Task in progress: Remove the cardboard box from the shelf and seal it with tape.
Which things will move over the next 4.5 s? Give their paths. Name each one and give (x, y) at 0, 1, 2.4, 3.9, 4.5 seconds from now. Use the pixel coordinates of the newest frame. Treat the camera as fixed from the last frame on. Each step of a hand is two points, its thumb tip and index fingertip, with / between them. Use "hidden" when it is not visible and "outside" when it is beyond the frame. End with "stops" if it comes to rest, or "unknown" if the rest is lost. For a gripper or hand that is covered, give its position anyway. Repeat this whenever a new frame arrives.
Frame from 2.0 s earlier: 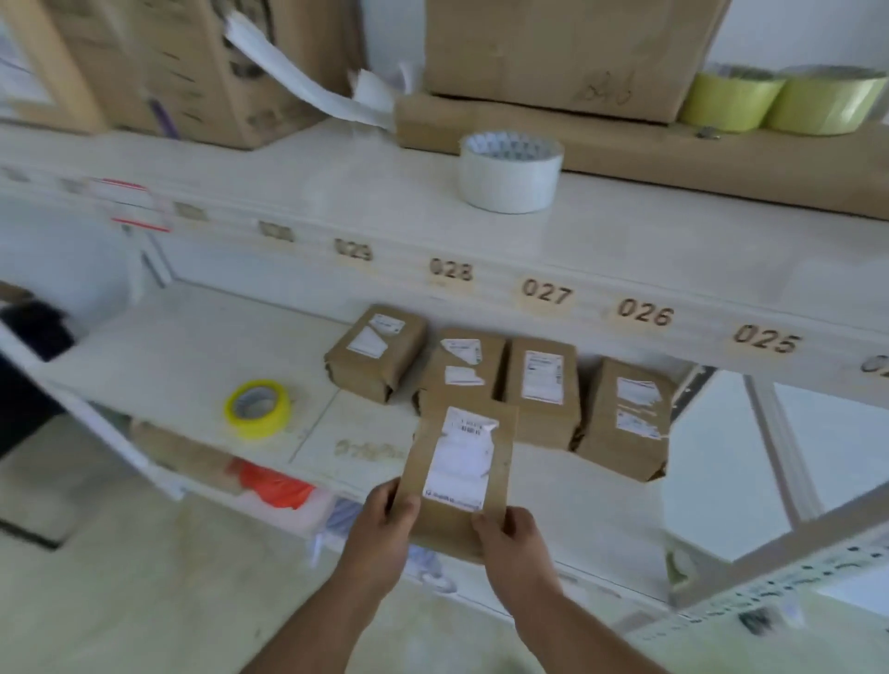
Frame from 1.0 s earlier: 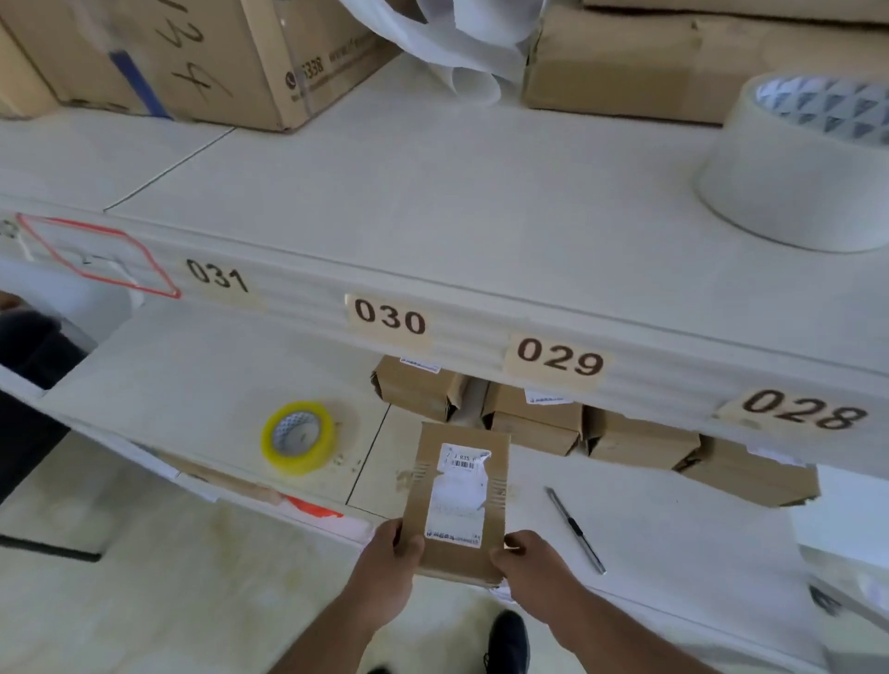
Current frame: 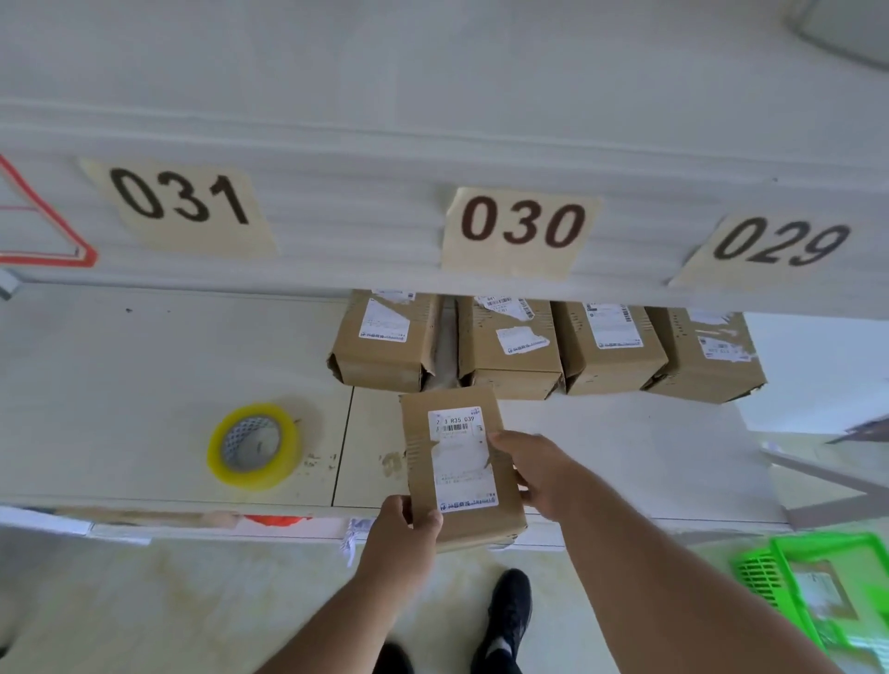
small cardboard box with white label: (461, 466) (444, 448) (453, 453) stops
yellow tape roll: (254, 445) (254, 445) (252, 446) (515, 545) (513, 571)
left hand: (432, 505)/(424, 504) (422, 477)/(414, 453) (254, 483)/(255, 437) (497, 499)/(491, 446) (483, 535)/(471, 523)
right hand: (488, 442)/(482, 449) (450, 499)/(478, 457) (524, 512)/(531, 495) (539, 632)/(586, 613) (559, 657)/(587, 641)

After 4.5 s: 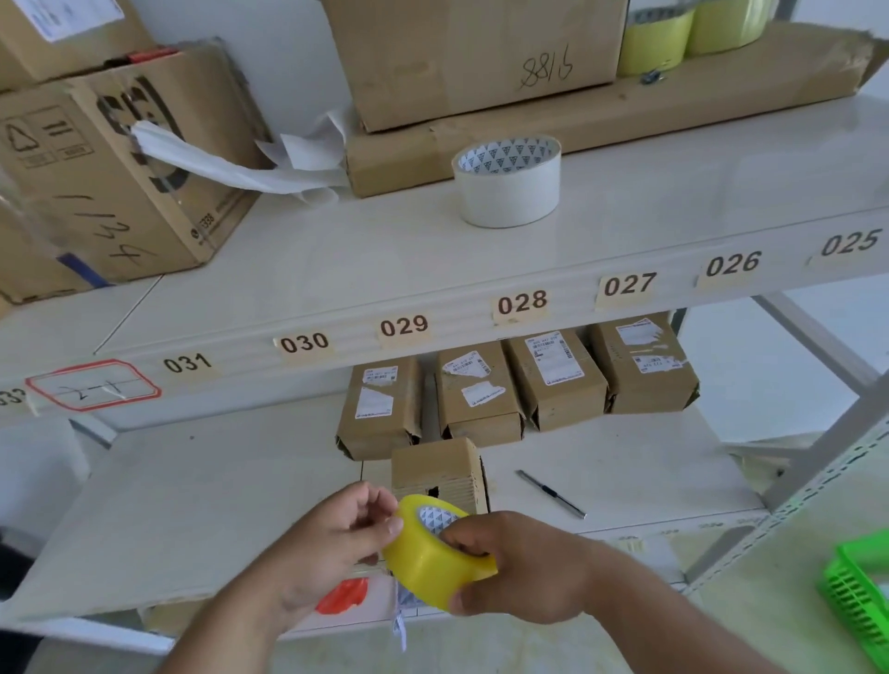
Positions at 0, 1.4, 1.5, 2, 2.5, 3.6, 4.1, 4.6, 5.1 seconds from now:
small cardboard box with white label: (442, 481) (442, 481) (442, 481) (442, 481) (442, 481) (435, 502) (440, 502) (413, 505) (373, 498)
yellow tape roll: (435, 550) (418, 515) (402, 500) (462, 467) (484, 465) (499, 482) (503, 484) (442, 469) (333, 453)
left hand: (404, 524)/(398, 518) (375, 525)/(380, 550) (352, 516)/(356, 542) (355, 486)/(363, 504) (367, 490)/(374, 504) (392, 497)/(382, 499) (409, 511)/(405, 509) (375, 510)/(392, 506) (358, 493)/(345, 487)
right hand: (452, 593)/(468, 577) (418, 538)/(468, 531) (423, 527)/(473, 513) (461, 457)/(521, 458) (473, 463)/(529, 462) (476, 479)/(522, 473) (478, 478)/(526, 479) (449, 474)/(474, 480) (344, 462)/(363, 472)

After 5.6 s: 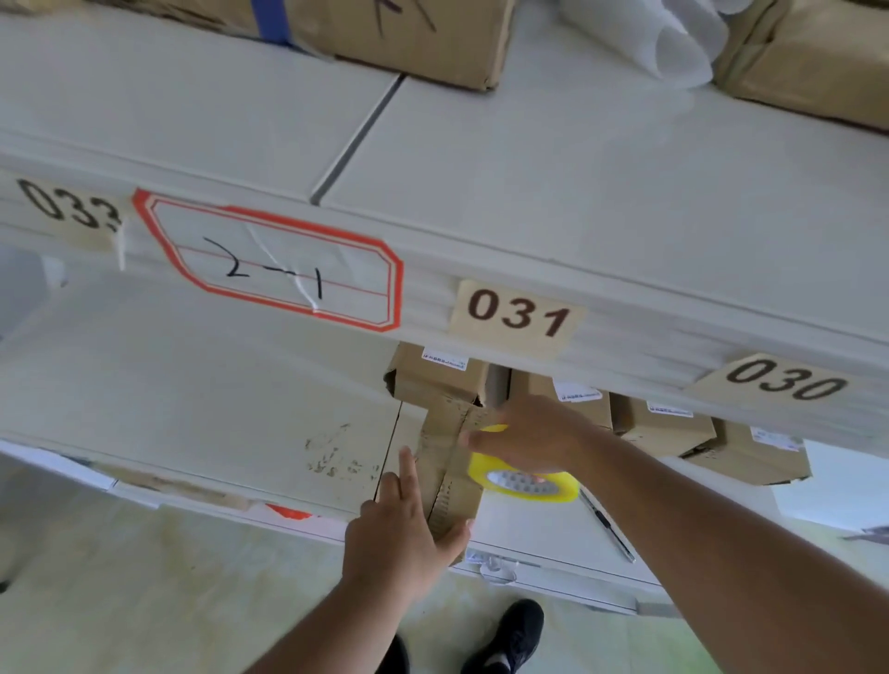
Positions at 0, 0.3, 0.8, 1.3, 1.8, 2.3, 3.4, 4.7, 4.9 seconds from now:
small cardboard box with white label: (447, 475) (453, 477) (454, 475) (456, 469) (466, 478) (437, 498) (436, 488) (464, 494) (452, 496)
yellow tape roll: (522, 471) (535, 497) (517, 499) (527, 514) (538, 476) (440, 466) (546, 522) (534, 491) (514, 484)
left hand: (471, 519)/(403, 439) (473, 519)/(405, 440) (472, 518)/(408, 441) (480, 512)/(462, 433) (469, 489)/(437, 424) (390, 480)/(393, 440) (405, 498)/(390, 437) (443, 494)/(448, 479) (425, 488)/(411, 434)
right hand: (461, 432)/(511, 447) (483, 456)/(525, 466) (478, 465)/(515, 474) (485, 470)/(530, 500) (521, 459)/(528, 467) (391, 444)/(431, 453) (493, 487)/(540, 494) (484, 454)/(534, 473) (460, 444)/(512, 466)

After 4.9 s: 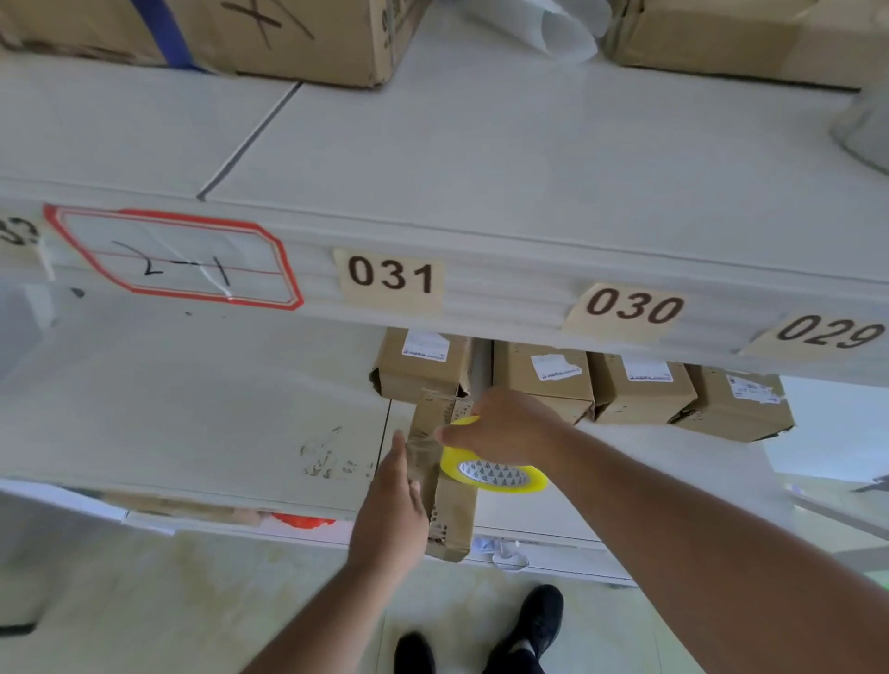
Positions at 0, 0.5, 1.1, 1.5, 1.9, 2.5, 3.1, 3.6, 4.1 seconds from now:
small cardboard box with white label: (438, 481) (436, 479) (448, 470) (450, 468) (463, 473) (452, 492) (448, 482) (450, 483) (462, 449)
yellow tape roll: (492, 460) (486, 460) (532, 488) (525, 495) (530, 496) (463, 461) (506, 471) (507, 472) (480, 498)
left hand: (412, 476)/(394, 427) (449, 480)/(398, 426) (452, 481)/(404, 424) (474, 496)/(417, 429) (474, 508)/(443, 432) (412, 471)/(419, 458) (433, 485)/(416, 452) (417, 483)/(395, 502) (418, 448)/(409, 424)
right hand: (437, 429)/(489, 444) (431, 425)/(476, 435) (486, 453)/(533, 464) (485, 463)/(528, 477) (494, 463)/(527, 481) (435, 430)/(471, 451) (488, 432)/(491, 449) (485, 426)/(488, 419) (471, 449)/(489, 472)

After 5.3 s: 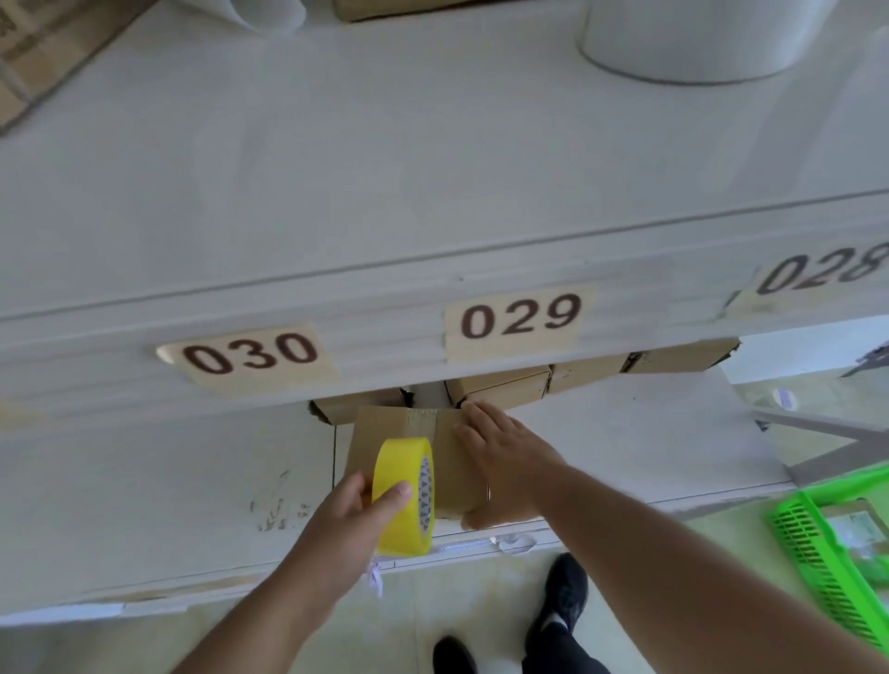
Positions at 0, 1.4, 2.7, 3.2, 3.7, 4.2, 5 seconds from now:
small cardboard box with white label: (424, 459) (410, 485) (410, 485) (410, 485) (410, 485) (419, 466) (452, 452)
yellow tape roll: (404, 495) (355, 532) (358, 525) (361, 525) (357, 530) (340, 519) (355, 536)
slim utility knife: hidden (555, 458) (540, 466) (419, 437) (417, 448) (559, 495) (559, 495)
left hand: (412, 479)/(409, 486) (391, 480)/(389, 466) (388, 468)/(400, 456) (390, 466)/(402, 459) (367, 475)/(382, 456) (304, 474)/(334, 470) (327, 486)/(269, 430)
right hand: (460, 521)/(459, 418) (579, 471)/(578, 469) (540, 444)/(548, 457) (396, 434)/(422, 442) (416, 434)/(426, 418) (448, 566)/(436, 503) (358, 489)/(371, 442)

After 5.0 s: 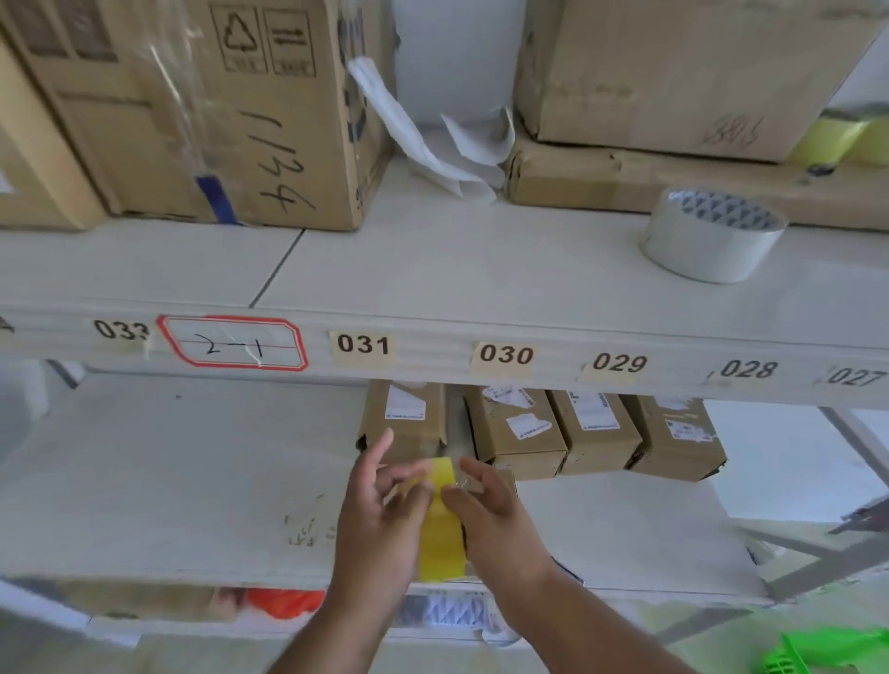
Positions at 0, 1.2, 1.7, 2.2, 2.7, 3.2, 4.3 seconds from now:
yellow tape roll: (436, 520) (588, 624) (607, 625) (612, 637) (609, 672) (613, 667) (620, 658)
left hand: (428, 475)/(395, 427) (533, 506)/(538, 489) (569, 540)/(573, 491) (582, 542)/(589, 557) (578, 541)/(598, 546) (597, 583)/(583, 544) (573, 538)/(590, 564)
right hand: (441, 487)/(449, 458) (589, 578)/(561, 518) (614, 587)/(578, 531) (617, 600)/(590, 546) (592, 587)/(591, 604) (595, 569)/(581, 583) (601, 576)/(583, 586)

